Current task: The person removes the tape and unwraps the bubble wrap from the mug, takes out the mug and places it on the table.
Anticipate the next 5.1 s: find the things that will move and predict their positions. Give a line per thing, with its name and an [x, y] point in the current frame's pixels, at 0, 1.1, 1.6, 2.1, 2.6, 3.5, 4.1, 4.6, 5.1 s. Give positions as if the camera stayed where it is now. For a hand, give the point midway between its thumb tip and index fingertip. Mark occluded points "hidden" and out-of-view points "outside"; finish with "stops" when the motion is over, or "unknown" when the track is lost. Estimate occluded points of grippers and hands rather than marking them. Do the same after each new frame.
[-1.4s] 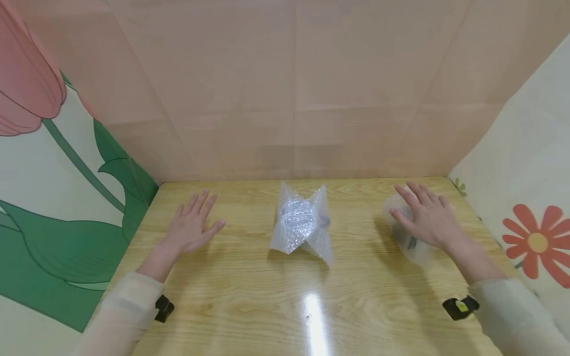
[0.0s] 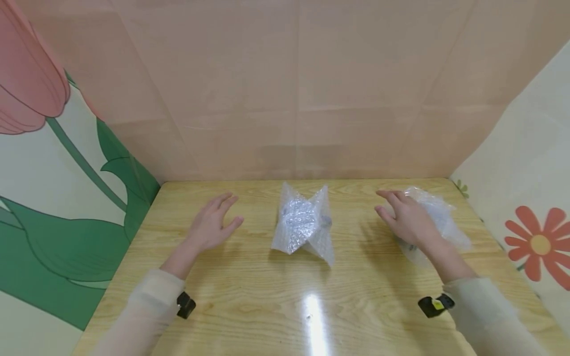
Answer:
left hand: [250, 206] [270, 213] [275, 211] [279, 208] [283, 207] [295, 207] stops
right hand: [387, 200] [362, 208] [355, 212] [348, 214] [339, 216] [333, 218] stops

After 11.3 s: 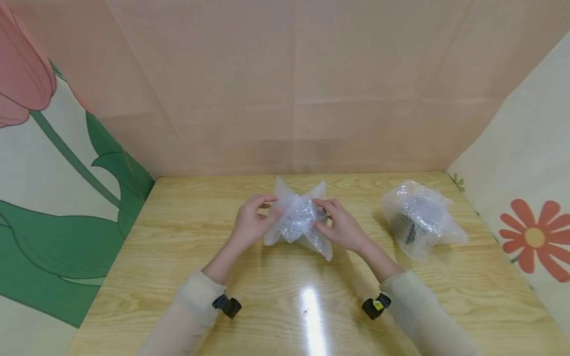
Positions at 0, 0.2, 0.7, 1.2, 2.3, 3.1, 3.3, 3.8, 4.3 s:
clear bubble wrap sheet: [297, 219] [298, 219] [297, 219] [295, 219] [288, 218] [285, 218] stops
left hand: [290, 206] [293, 208] [289, 209] [277, 206] [251, 205] [236, 212] [233, 215] [226, 219] [222, 225]

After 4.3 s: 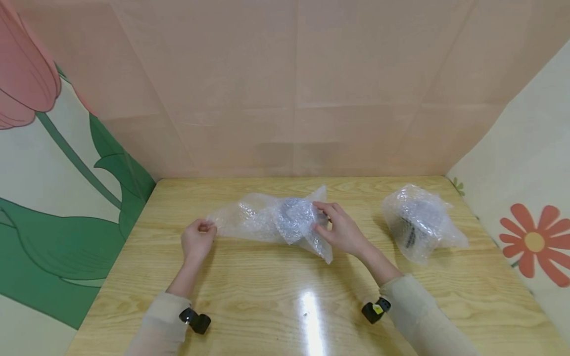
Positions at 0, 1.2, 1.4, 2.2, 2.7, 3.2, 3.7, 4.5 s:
left hand: [223, 227] [211, 225] [205, 220] [222, 204] [243, 201] [263, 196] [282, 200] [299, 208]

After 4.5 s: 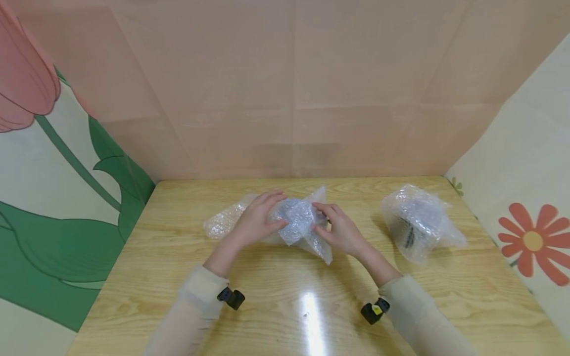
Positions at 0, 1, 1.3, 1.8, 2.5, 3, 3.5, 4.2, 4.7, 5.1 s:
right hand: [324, 216] [323, 216] [324, 216] [323, 217] [321, 220] [316, 226] [312, 229] [317, 228] [319, 227] [321, 225]

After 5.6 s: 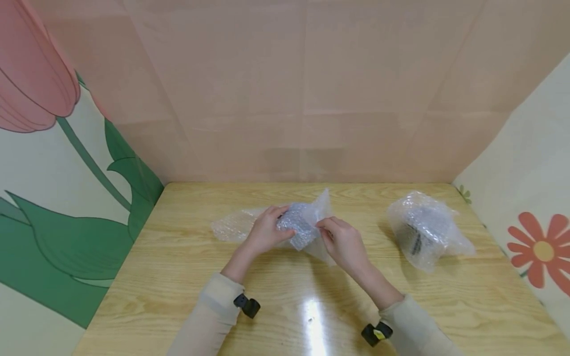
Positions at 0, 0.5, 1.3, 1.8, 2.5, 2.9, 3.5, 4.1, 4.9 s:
right hand: [331, 229] [335, 228] [343, 225] [349, 223] [368, 221] [376, 221] [386, 223] [392, 228] [397, 222]

